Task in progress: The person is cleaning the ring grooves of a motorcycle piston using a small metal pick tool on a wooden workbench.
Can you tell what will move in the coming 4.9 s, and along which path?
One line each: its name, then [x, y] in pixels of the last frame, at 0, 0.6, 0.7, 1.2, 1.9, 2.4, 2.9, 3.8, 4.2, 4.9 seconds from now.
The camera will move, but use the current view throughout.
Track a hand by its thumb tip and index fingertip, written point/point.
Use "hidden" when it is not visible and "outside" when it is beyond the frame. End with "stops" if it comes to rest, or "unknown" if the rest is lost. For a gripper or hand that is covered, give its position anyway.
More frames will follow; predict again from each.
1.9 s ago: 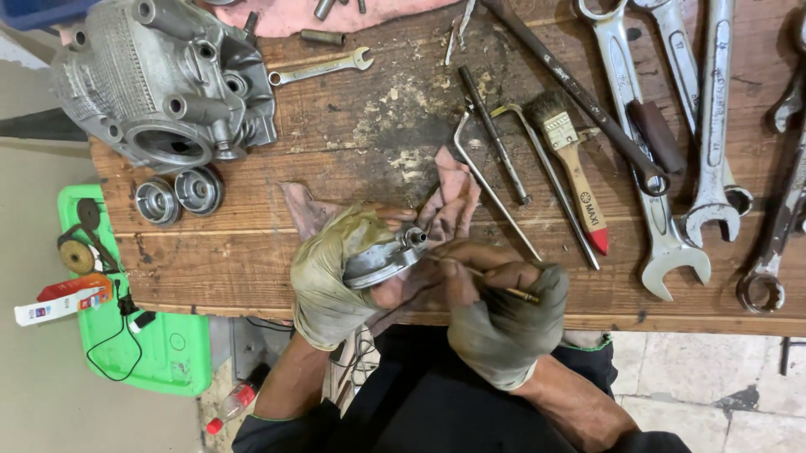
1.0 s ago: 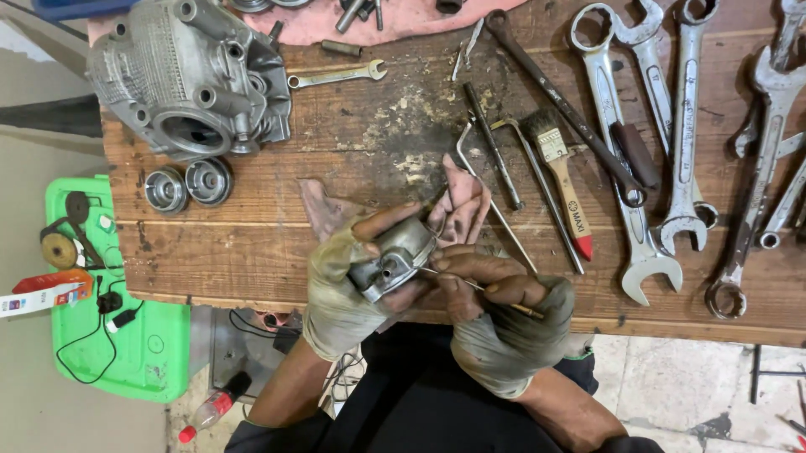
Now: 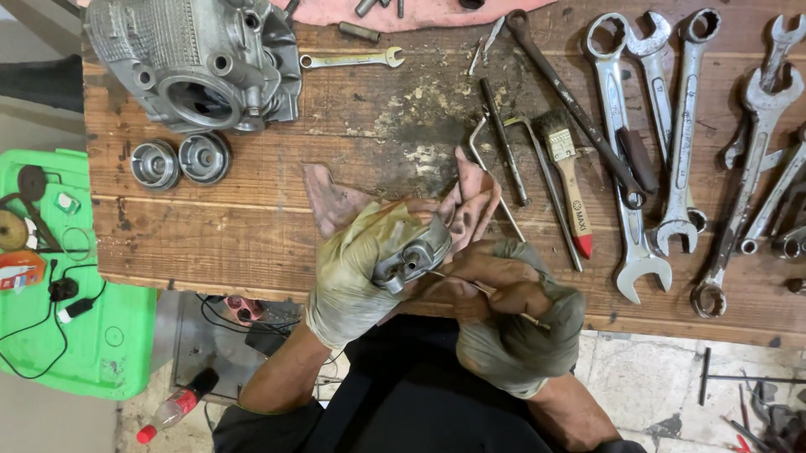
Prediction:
round silver metal engine part (piston): [414, 257] [415, 272] [413, 275] [416, 276] [420, 264] [419, 255] [415, 254] [413, 254] [414, 255] [409, 249]
thin metal pick with brass handle: [491, 293] [505, 276] [495, 292] [492, 291] [475, 309] [500, 291] [493, 291] [485, 299] stops
left hand: [431, 258]/[410, 220] [440, 269]/[432, 234] [438, 263]/[431, 235] [439, 259]/[432, 236] [437, 252]/[435, 221] [436, 256]/[425, 220] [434, 249]/[424, 219] [433, 247]/[421, 218] [437, 255]/[426, 216] [428, 251]/[412, 218]
right hand: [453, 277]/[476, 306] [543, 260]/[514, 290] [493, 282]/[507, 289] [535, 278]/[488, 309] [503, 282]/[496, 285] [463, 280]/[507, 311] [452, 276]/[498, 321] [446, 276]/[477, 318] [453, 283]/[501, 320] [457, 276]/[497, 311]

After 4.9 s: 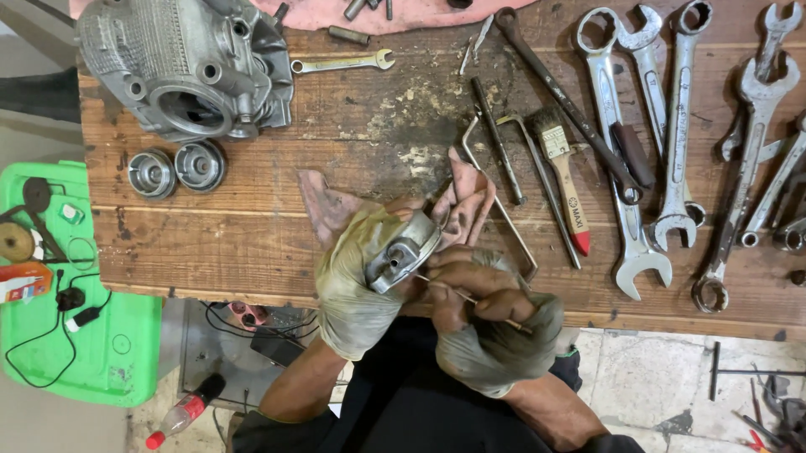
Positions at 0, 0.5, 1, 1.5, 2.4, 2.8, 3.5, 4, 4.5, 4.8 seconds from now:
round silver metal engine part (piston): [404, 253] [405, 255] [408, 255] [410, 258] [409, 262] [385, 268] [381, 270] stops
thin metal pick with brass handle: [475, 301] [467, 313] [473, 313] [468, 323] [494, 292] [461, 300] [425, 326] [424, 321] [460, 281] [462, 284]
left hand: [423, 254]/[406, 222] [419, 258]/[405, 223] [429, 265]/[404, 225] [436, 271]/[406, 224] [433, 259]/[411, 229] [400, 271]/[378, 233] [382, 276]/[375, 237] [399, 281]/[373, 236] [377, 292]/[368, 233] [397, 285]/[365, 227]
right hand: [452, 278]/[491, 313] [438, 291]/[475, 333] [436, 295]/[470, 328] [433, 293]/[454, 306] [463, 273]/[506, 302] [434, 278]/[480, 313] [402, 312]/[432, 345] [402, 300]/[443, 330] [433, 267]/[480, 291] [435, 271]/[474, 303]

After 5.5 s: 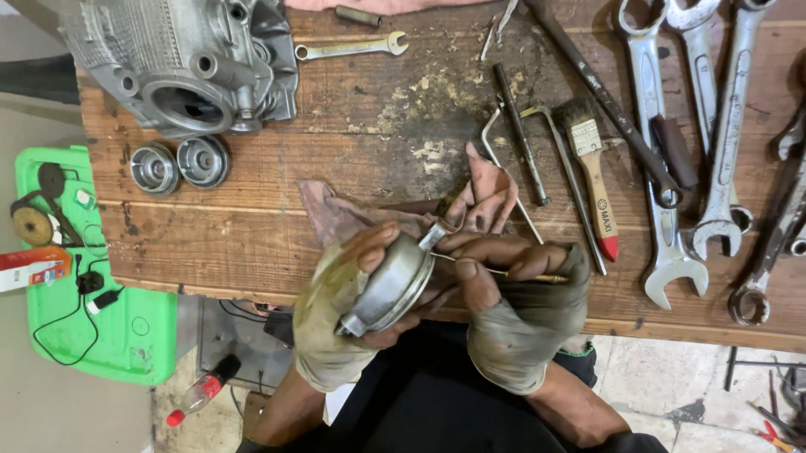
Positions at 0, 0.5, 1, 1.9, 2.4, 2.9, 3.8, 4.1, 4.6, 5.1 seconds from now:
round silver metal engine part (piston): [392, 284] [409, 266] [402, 270] [401, 277] [393, 273] [406, 267] [408, 239] [404, 230] [399, 242] [408, 249]
thin metal pick with brass handle: [499, 271] [506, 256] [510, 254] [480, 279] [503, 271] [529, 272] [500, 230] [498, 224] [492, 231] [519, 158]
left hand: [408, 325]/[380, 249] [411, 309]/[413, 223] [409, 305]/[403, 230] [397, 319]/[406, 236] [410, 300]/[381, 251] [428, 277]/[395, 245] [415, 243]/[409, 185] [418, 235]/[411, 190] [413, 248]/[399, 191] [417, 235]/[419, 211]
right hand: [468, 255]/[525, 277] [477, 248]/[526, 258] [481, 254]/[536, 253] [445, 277]/[500, 288] [471, 273]/[528, 273] [489, 262]/[548, 245] [464, 224]/[486, 239] [458, 226]/[476, 245] [429, 229]/[448, 241] [487, 213]/[470, 171]

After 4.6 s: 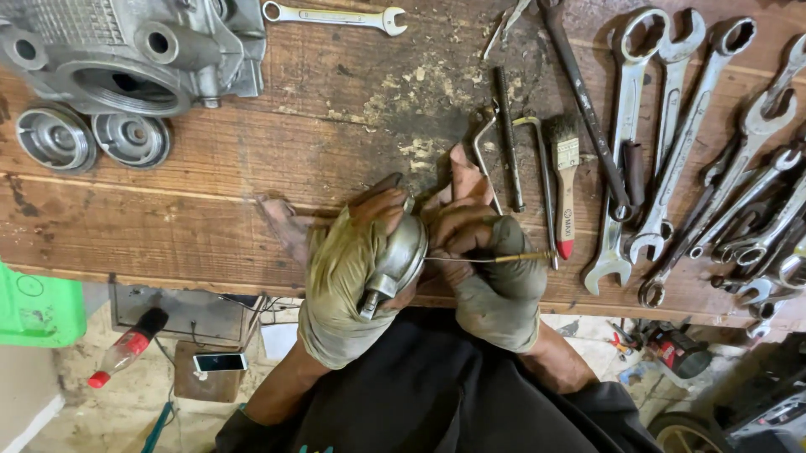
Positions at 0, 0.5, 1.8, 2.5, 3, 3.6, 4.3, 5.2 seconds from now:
round silver metal engine part (piston): [398, 259] [398, 256] [382, 260] [378, 264] [398, 269] [401, 267] stops
thin metal pick with brass handle: [492, 259] [536, 208] [490, 57] [508, 121] [554, 212] [499, 241] stops
left hand: [409, 262]/[401, 209] [409, 244]/[407, 214] [265, 204]/[391, 196] [360, 252]/[386, 207] [416, 283]/[409, 221] [418, 273]/[407, 220] [417, 277]/[406, 220] [409, 298]/[412, 223]
right hand: [431, 251]/[448, 263] [507, 266]/[482, 206] [559, 62]/[531, 83] [532, 84]/[538, 82] [520, 225]/[568, 204] [489, 244]/[501, 235] [474, 246]/[495, 253] [473, 240]/[489, 249]

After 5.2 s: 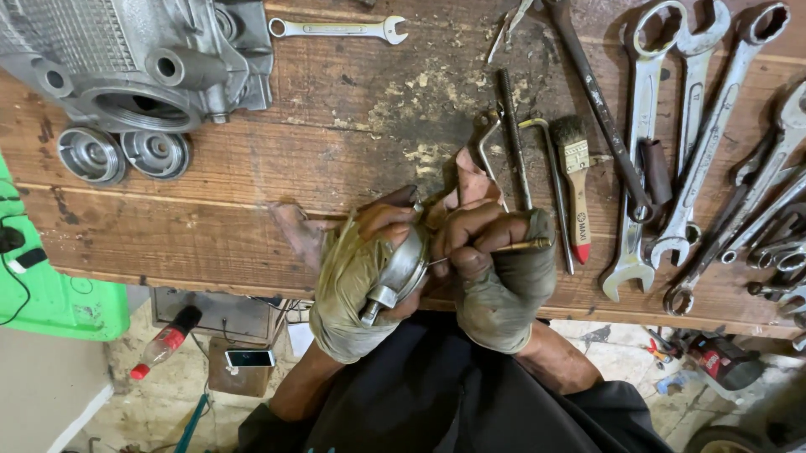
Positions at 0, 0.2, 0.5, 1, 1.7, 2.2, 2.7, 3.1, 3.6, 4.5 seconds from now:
round silver metal engine part (piston): [401, 268] [404, 269] [402, 271] [405, 273] [441, 276] [452, 269] [447, 269] [437, 267] [432, 270] [434, 275]
thin metal pick with brass handle: [490, 250] [494, 242] [493, 255] [490, 258] [509, 276] [515, 257] [516, 287] [516, 285] [512, 293] [503, 307]
left hand: [407, 302]/[409, 228] [411, 297]/[410, 229] [435, 278]/[420, 226] [419, 259]/[423, 225] [461, 280]/[445, 235] [456, 268]/[450, 236] [462, 281]/[442, 234] [453, 275]/[435, 231] [455, 279]/[435, 233] [453, 272]/[443, 236]
right hand: [464, 245]/[484, 254] [468, 245]/[486, 256] [432, 235]/[458, 269] [447, 245]/[461, 269] [455, 270]/[474, 275] [463, 260]/[476, 271] [466, 255]/[475, 269] [456, 265]/[461, 282] [458, 260]/[456, 274] [463, 283]/[462, 283]

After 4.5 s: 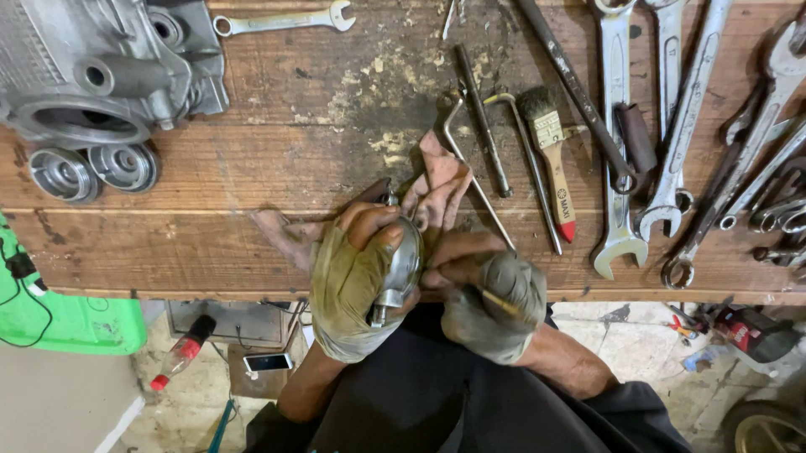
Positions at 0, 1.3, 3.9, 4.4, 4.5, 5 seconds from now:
thin metal pick with brass handle: [480, 292] [479, 239] [468, 303] [471, 322] [481, 311] [478, 263]
left hand: [417, 260]/[406, 224] [415, 259]/[401, 219] [414, 289]/[399, 224] [407, 295]/[396, 224] [411, 291]/[397, 225] [410, 278]/[397, 211]
right hand: [438, 271]/[437, 270] [430, 245]/[431, 241] [447, 247]/[474, 246] [432, 320]/[435, 309] [455, 315]/[469, 302] [461, 252]/[472, 260]

